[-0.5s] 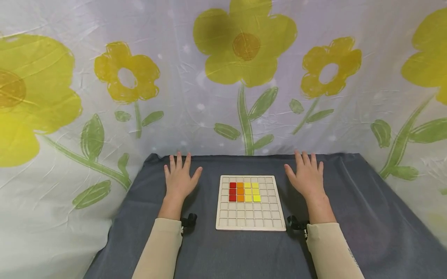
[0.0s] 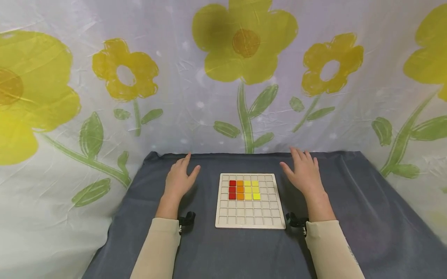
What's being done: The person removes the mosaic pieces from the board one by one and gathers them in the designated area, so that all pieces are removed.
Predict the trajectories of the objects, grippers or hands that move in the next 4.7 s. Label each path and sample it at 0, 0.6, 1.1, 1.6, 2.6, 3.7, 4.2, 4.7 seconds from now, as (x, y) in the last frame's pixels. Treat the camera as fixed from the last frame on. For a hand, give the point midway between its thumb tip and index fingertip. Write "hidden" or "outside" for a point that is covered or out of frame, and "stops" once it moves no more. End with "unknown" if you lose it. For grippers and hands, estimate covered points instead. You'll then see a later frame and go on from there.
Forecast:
red square mosaic tile: (233, 183) (233, 183) (233, 183) (233, 183) (232, 183) (235, 175) (247, 167) (263, 166)
left hand: (190, 159) (209, 175) (215, 188) (216, 190) stops
right hand: (279, 155) (258, 163) (240, 166) (230, 173) (229, 182) (232, 176) (244, 168) (260, 166)

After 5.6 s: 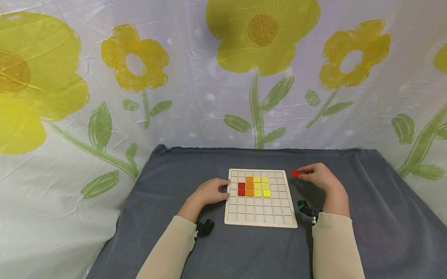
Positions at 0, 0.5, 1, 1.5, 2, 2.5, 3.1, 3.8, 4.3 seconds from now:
right hand: (291, 173) (292, 178) (291, 180) (292, 170) (279, 163) (262, 164) (247, 171) (243, 180) (245, 178)

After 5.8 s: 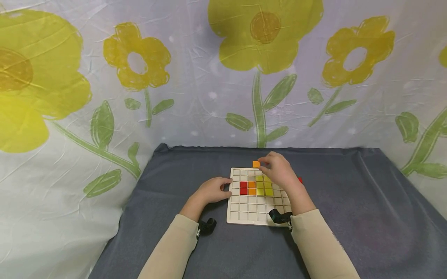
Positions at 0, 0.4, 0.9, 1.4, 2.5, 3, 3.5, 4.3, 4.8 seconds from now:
orange square mosaic tile: (256, 164) (266, 159) (279, 155) (290, 154) (314, 165) (311, 175) (309, 180) stops
right hand: (252, 165) (262, 159) (275, 156) (286, 155) (309, 165) (307, 175) (306, 180) (301, 172) (288, 165)

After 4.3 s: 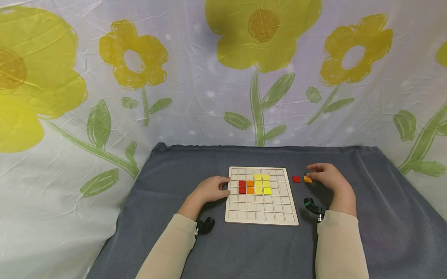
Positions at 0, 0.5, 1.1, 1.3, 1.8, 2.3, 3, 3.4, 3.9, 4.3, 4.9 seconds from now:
yellow square mosaic tile: (258, 177) (258, 177) (258, 177) (258, 177) (258, 177) (258, 177) (257, 177) (257, 176) (257, 176) (257, 176) (268, 178)
right hand: (300, 171) (286, 164) (271, 165) (266, 165) (256, 170) (251, 175) (254, 177) (253, 176) (253, 176) (253, 177) (265, 177)

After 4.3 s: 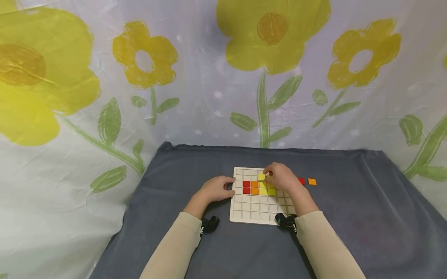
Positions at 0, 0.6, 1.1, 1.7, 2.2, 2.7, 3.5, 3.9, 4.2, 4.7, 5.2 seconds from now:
yellow square mosaic tile: (262, 177) (273, 179) (285, 173) (298, 171) (309, 170) (319, 173) (326, 181) stops
right hand: (258, 177) (270, 178) (280, 174) (293, 171) (303, 170) (314, 173) (322, 180) (321, 181) (321, 176) (312, 166) (294, 163)

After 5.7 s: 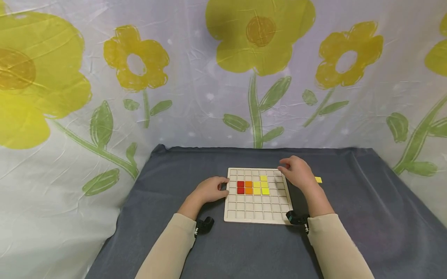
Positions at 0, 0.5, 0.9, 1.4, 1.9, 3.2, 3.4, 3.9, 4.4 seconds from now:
yellow square mosaic tile: (264, 178) (264, 178) (264, 178) (263, 178) (263, 177) (274, 167) (279, 164) (288, 161) (299, 160)
right hand: (272, 165) (263, 170) (259, 177) (259, 178) (259, 175) (271, 165) (275, 163) (285, 161) (295, 160)

